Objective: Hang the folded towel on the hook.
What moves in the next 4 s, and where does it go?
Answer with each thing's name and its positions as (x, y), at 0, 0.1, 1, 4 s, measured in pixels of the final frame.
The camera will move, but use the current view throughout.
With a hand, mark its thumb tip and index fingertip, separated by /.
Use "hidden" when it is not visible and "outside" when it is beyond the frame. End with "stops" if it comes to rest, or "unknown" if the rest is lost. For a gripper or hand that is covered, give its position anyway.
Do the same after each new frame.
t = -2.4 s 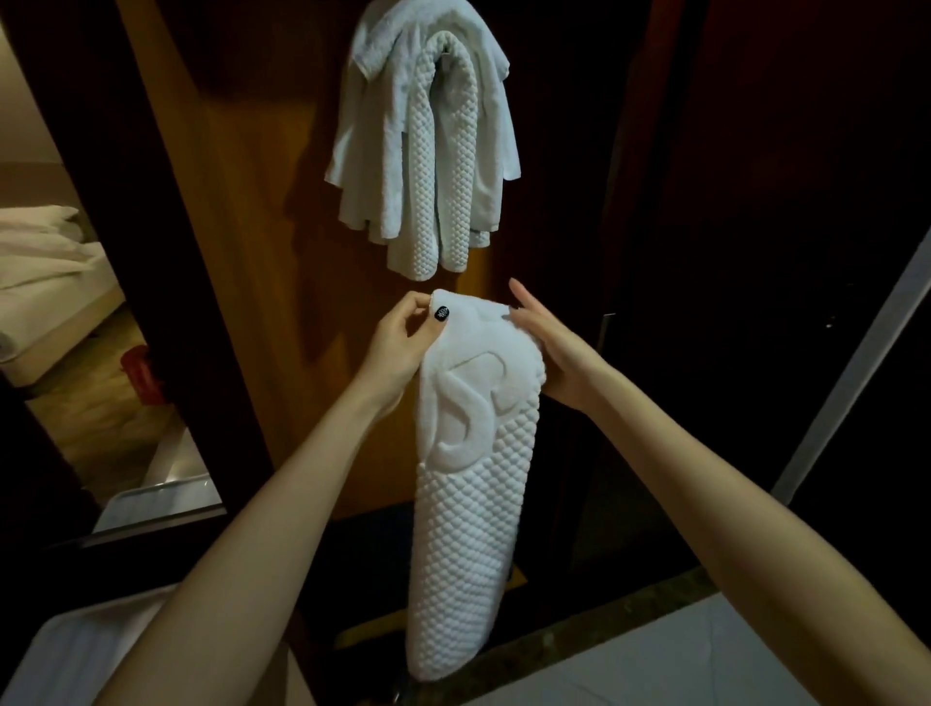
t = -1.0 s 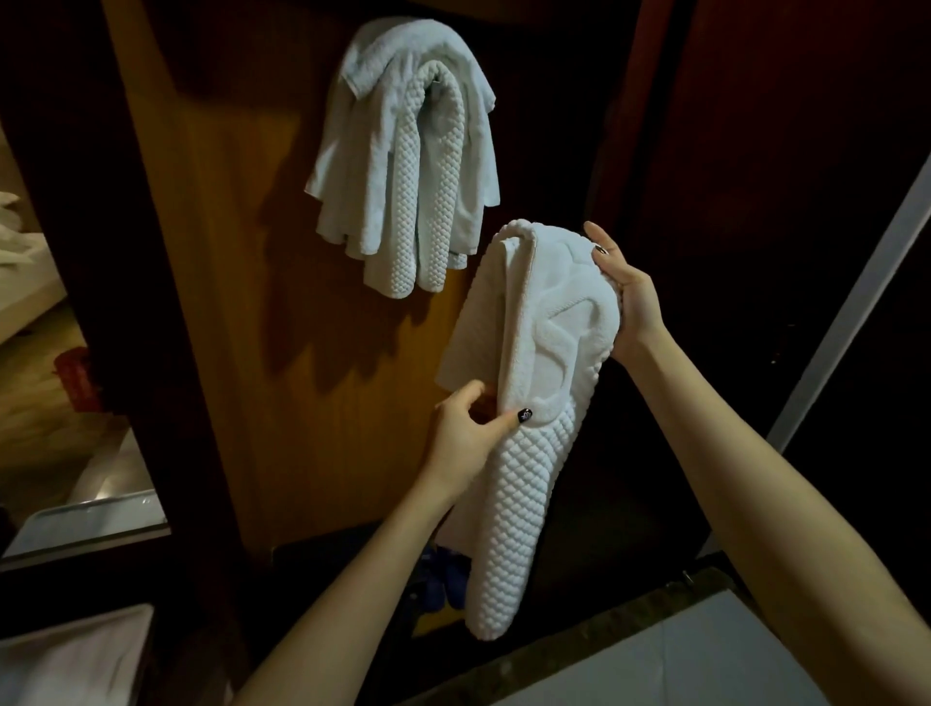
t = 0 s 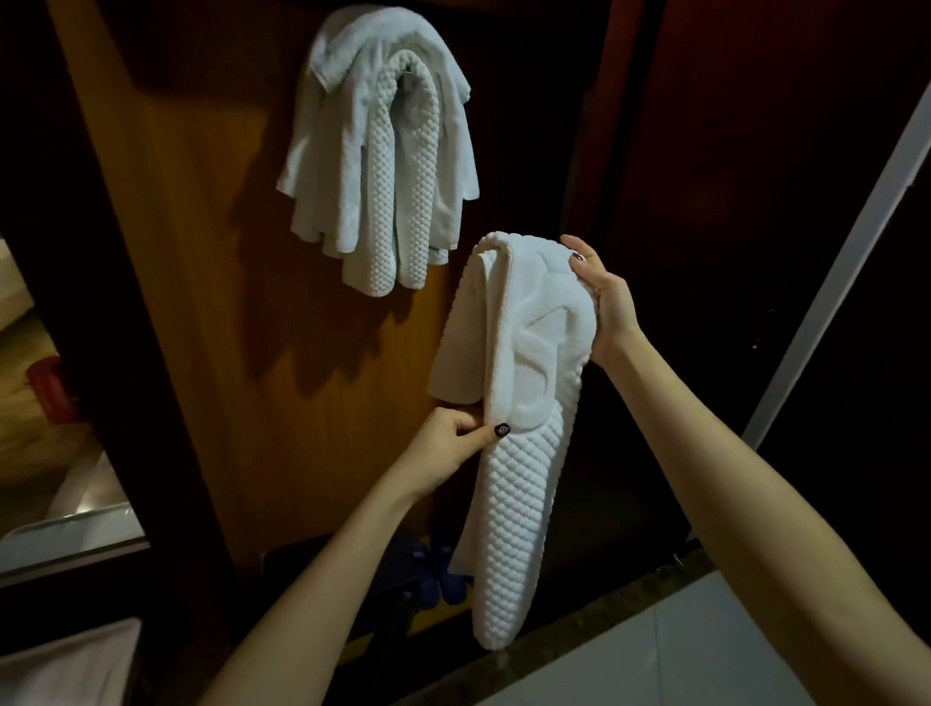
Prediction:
white quilted folded towel: (521, 412) (521, 410) (533, 376) (577, 307)
left hand: (511, 421)/(478, 457) (498, 424)/(469, 451) (499, 439)/(486, 423) (565, 334)/(549, 337)
right hand: (566, 263)/(559, 240) (567, 265)/(559, 244) (592, 244)/(585, 224) (586, 197)/(572, 200)

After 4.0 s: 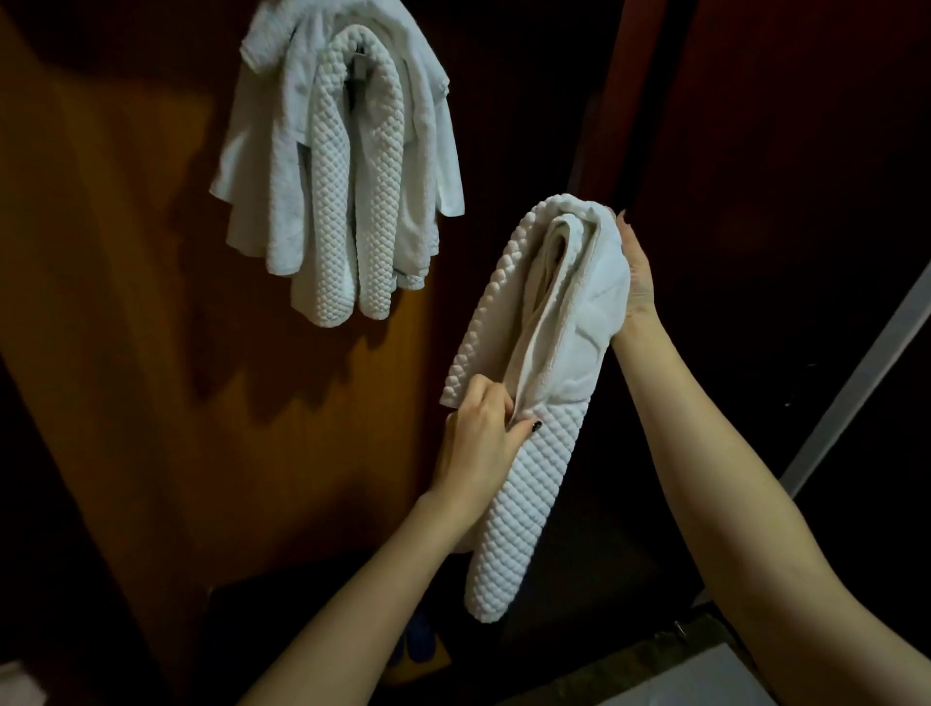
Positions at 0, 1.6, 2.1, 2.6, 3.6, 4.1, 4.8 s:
white quilted folded towel: (553, 378) (316, 25) outside outside outside outside outside
left hand: (534, 413)/(511, 418) (175, 12)/outside outside (240, 25)/(243, 5) (245, 35)/(261, 20) (174, 74)/(196, 30) (273, 216)/(257, 156)
right hand: (575, 231)/(559, 233) outside outside (450, 46)/(447, 28) (430, 37)/outside (483, 100)/(456, 40) (458, 209)/(487, 167)

